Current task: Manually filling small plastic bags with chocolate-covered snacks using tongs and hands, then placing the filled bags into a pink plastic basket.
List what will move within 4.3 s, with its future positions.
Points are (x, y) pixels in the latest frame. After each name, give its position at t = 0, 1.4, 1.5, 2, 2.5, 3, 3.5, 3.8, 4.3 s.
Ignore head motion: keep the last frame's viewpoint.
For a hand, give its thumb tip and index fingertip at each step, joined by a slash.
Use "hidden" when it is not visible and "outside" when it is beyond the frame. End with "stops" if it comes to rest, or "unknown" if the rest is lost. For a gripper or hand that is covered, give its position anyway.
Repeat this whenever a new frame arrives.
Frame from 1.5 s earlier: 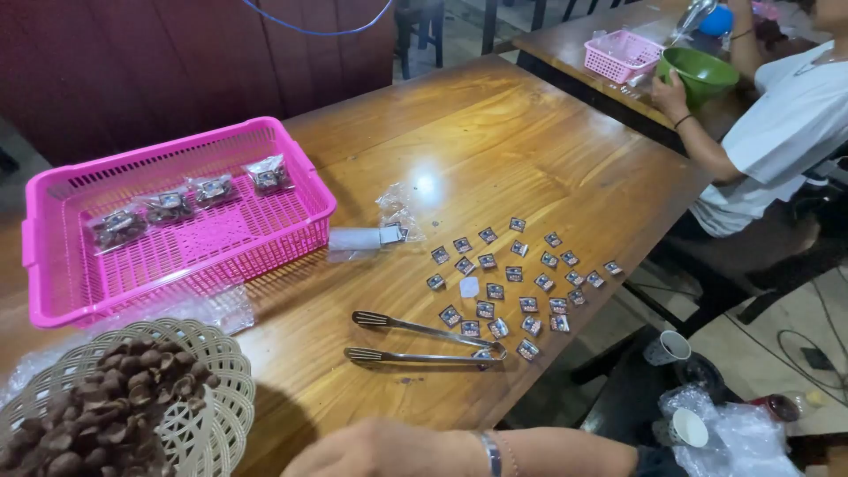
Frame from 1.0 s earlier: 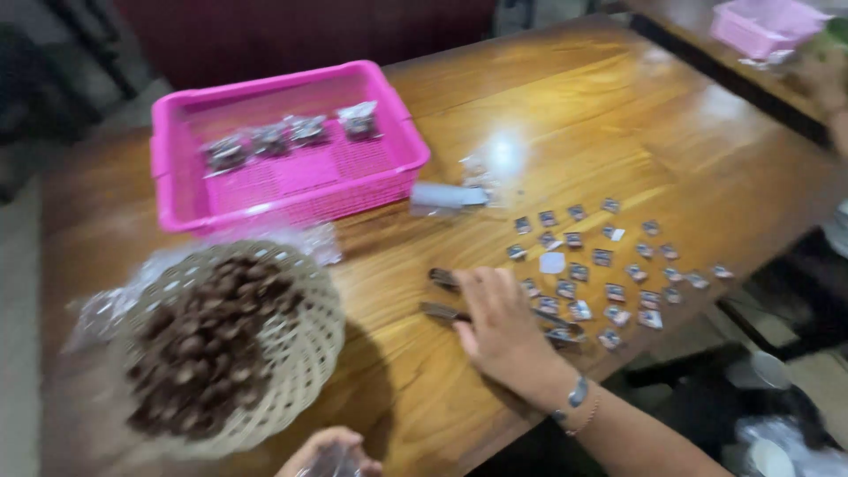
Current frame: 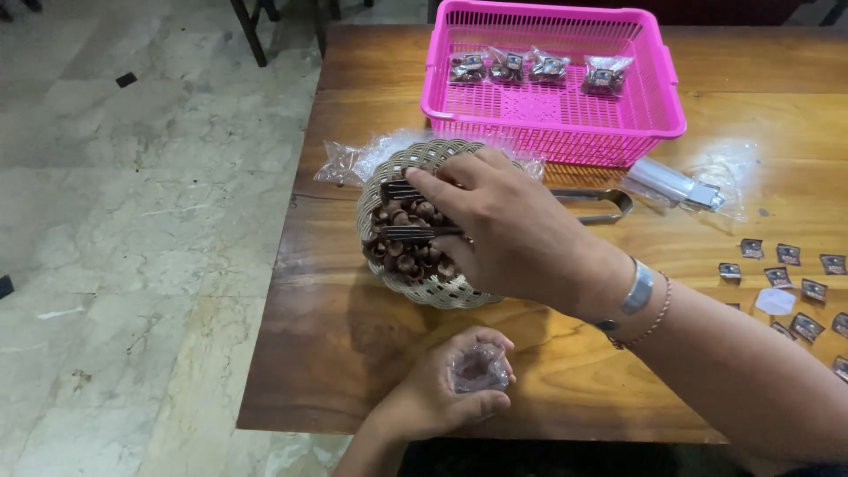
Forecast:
metal tongs: (510, 212) (592, 225) (595, 227) (600, 319) (640, 251) (612, 244) (606, 250) (599, 309) (601, 304)
small clear plastic bag: (478, 368) (484, 348) stops
left hand: (508, 402)/(508, 351) (516, 381)/(511, 339) (514, 377)/(508, 336) (517, 378)/(506, 328) (516, 380)/(508, 333) (514, 380)/(508, 334) (514, 378)/(508, 332) (512, 375)/(505, 325) (514, 370)/(505, 355)
right hand: (443, 242)/(412, 173) (518, 243)/(502, 181) (523, 251)/(506, 183) (537, 361)/(504, 294) (572, 260)/(564, 186) (539, 253)/(524, 203) (545, 269)/(528, 211) (543, 337)/(515, 284) (542, 333)/(520, 272)

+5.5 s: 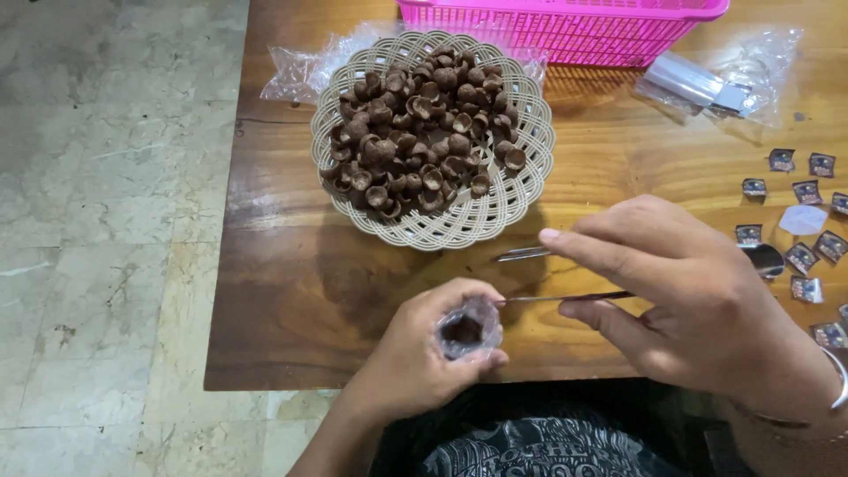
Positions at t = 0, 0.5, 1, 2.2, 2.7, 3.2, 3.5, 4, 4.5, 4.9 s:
metal tongs: (639, 269) (554, 267) (561, 282) (661, 153) (667, 207) (635, 168) (619, 148) (627, 182) (628, 173) (602, 137)
small clear plastic bag: (468, 330) (353, 354) (385, 346) (474, 289) (472, 289) (472, 292) stops
left hand: (508, 361)/(502, 306) (400, 362)/(383, 321) (429, 358)/(415, 313) (512, 313)/(502, 266) (513, 315)/(501, 267) (511, 318)/(501, 269) (512, 322)/(503, 273) (511, 321)/(502, 269) (512, 322)/(502, 271) (512, 325)/(504, 277)
right hand: (559, 307)/(545, 235) (490, 267)/(467, 256) (484, 260)/(508, 294) (553, 181)/(533, 111) (559, 232)/(533, 173) (545, 214)/(512, 124) (533, 181)/(498, 125) (543, 212)/(513, 172) (544, 214)/(514, 134) (520, 166)/(486, 108)

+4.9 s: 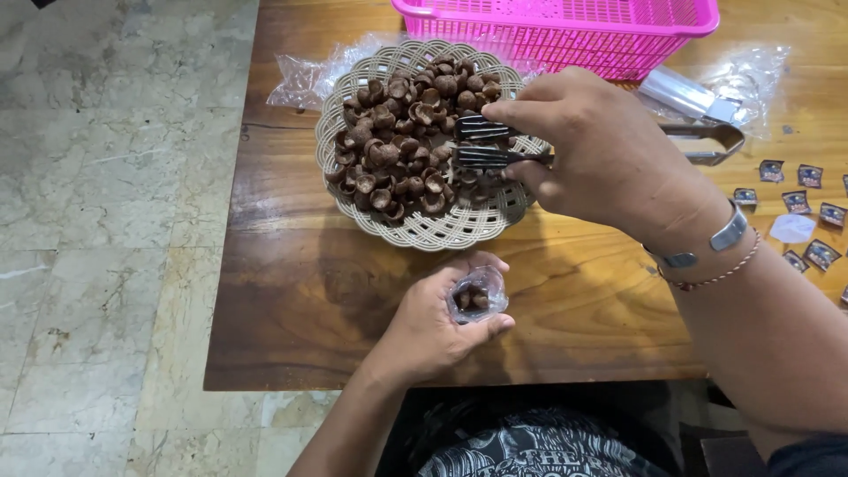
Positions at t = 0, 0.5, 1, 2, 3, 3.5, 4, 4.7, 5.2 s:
metal tongs: (600, 142) (613, 207) (647, 165) (616, 240) (616, 247) (706, 276) (718, 267) stops
small clear plastic bag: (477, 295) (475, 292) (476, 295) (475, 295) (473, 292) (477, 298) (548, 315) (539, 311) (538, 316)
left hand: (513, 324)/(505, 277) (511, 318)/(502, 271) (513, 322)/(504, 273) (512, 322)/(503, 271) (510, 320)/(501, 265) (506, 314)/(505, 274) (558, 281)/(564, 258) (550, 334)/(554, 281) (545, 337)/(549, 298)
right hand: (521, 169)/(488, 113) (545, 240)/(502, 197) (554, 198)/(539, 107) (542, 284)/(499, 210) (533, 292)/(496, 236) (645, 253)/(660, 196) (579, 319)/(559, 305) (563, 318)/(548, 314) (568, 305)/(559, 305)

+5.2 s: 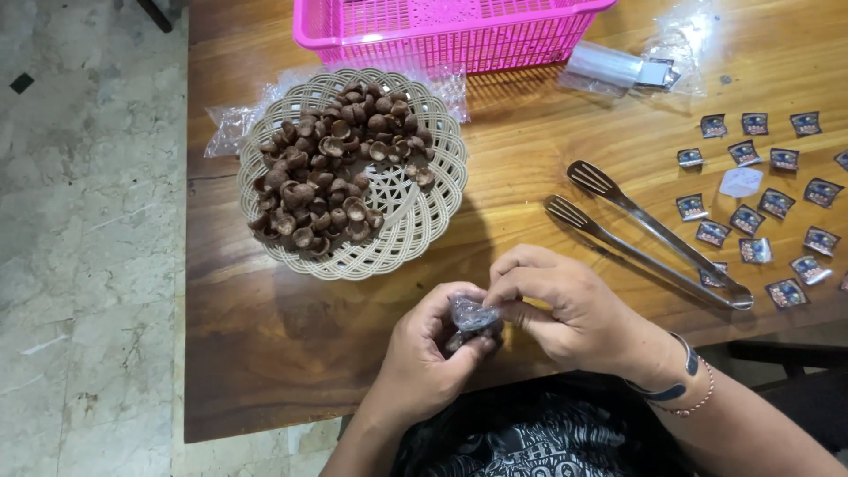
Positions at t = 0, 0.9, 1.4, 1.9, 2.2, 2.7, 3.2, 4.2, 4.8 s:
metal tongs: (649, 240) (649, 240) (649, 240) (649, 240) (649, 240) (647, 245) (554, 155) (514, 185) (514, 190)
small clear plastic bag: (473, 322) (506, 344) (501, 351) (473, 331) (468, 334) (450, 318) (438, 312) stops
left hand: (487, 340)/(485, 301) (484, 321)/(497, 312) (472, 344)/(476, 343) (484, 372)/(474, 273) (478, 339)/(490, 313) (457, 337)/(468, 293) (452, 342)/(455, 285) (459, 336)/(456, 285) (452, 335)/(449, 280)
right hand: (494, 308)/(488, 309) (513, 323)/(510, 319) (552, 324)/(539, 336) (516, 320)/(489, 327) (524, 338)/(479, 347) (609, 239)/(607, 191) (486, 188)/(467, 139) (467, 230)/(434, 162) (471, 222)/(443, 181)

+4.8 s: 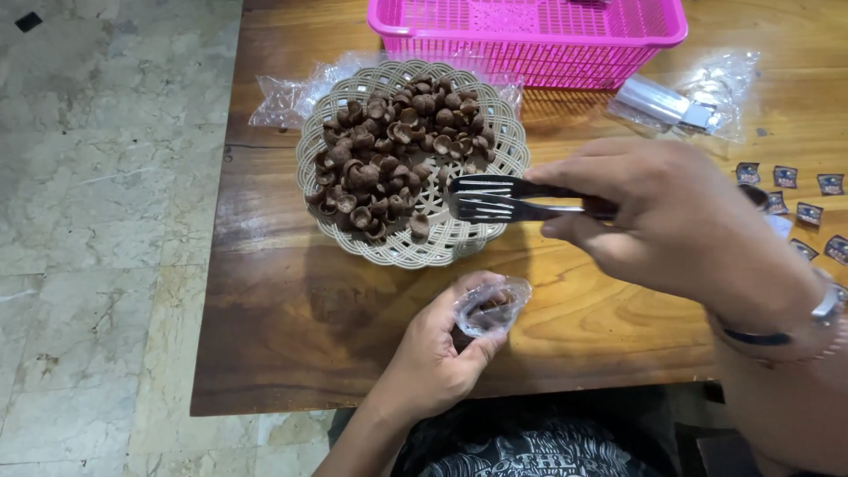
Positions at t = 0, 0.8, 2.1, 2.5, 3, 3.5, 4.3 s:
metal tongs: (607, 200) (571, 206) (737, 269) (720, 253) stops
small clear plastic bag: (489, 310) (491, 313) (486, 311) (528, 339) (534, 336) (561, 326) (568, 297)
left hand: (497, 337)/(498, 282) (499, 337)/(500, 286) (494, 332)/(500, 285) (538, 340)/(544, 318) (519, 314)/(530, 308) (570, 265)/(580, 257) (570, 318)/(540, 237)
right hand: (547, 226)/(523, 182) (511, 243)/(481, 178) (683, 248)/(705, 201) (642, 274)/(679, 196) (535, 352)/(530, 337) (543, 349)/(535, 328) (573, 319)/(556, 307)

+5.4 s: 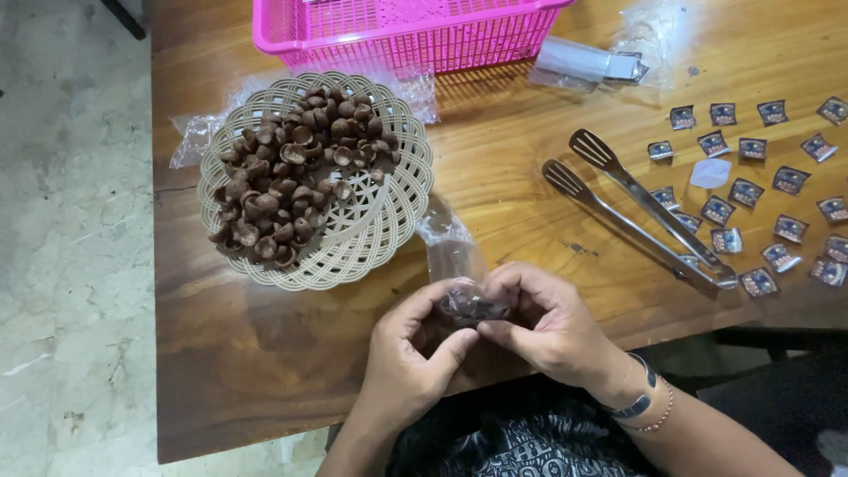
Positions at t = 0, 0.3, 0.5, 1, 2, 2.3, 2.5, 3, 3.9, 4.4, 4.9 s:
small clear plastic bag: (461, 278) (460, 284) (456, 286) (468, 327) (471, 330) (469, 329) (469, 327) (514, 308) (514, 320) (516, 332) (515, 312)
left hand: (473, 332)/(467, 283) (469, 323)/(470, 295) (470, 317)/(472, 299) (461, 283)/(458, 283) (506, 287)/(499, 257) (495, 253)/(496, 261) (500, 244)/(498, 252) (516, 292)/(499, 214) (479, 246)/(480, 240) (502, 246)/(502, 247) (492, 239)/(482, 216)
right hand: (482, 326)/(493, 306) (484, 321)/(496, 316) (487, 317)/(483, 304) (488, 317)/(487, 325) (481, 330)/(482, 336) (480, 332)/(492, 335) (478, 329)/(495, 336) (524, 299)/(514, 283) (515, 342)/(512, 235) (501, 331)/(496, 268) (539, 270)/(536, 247)

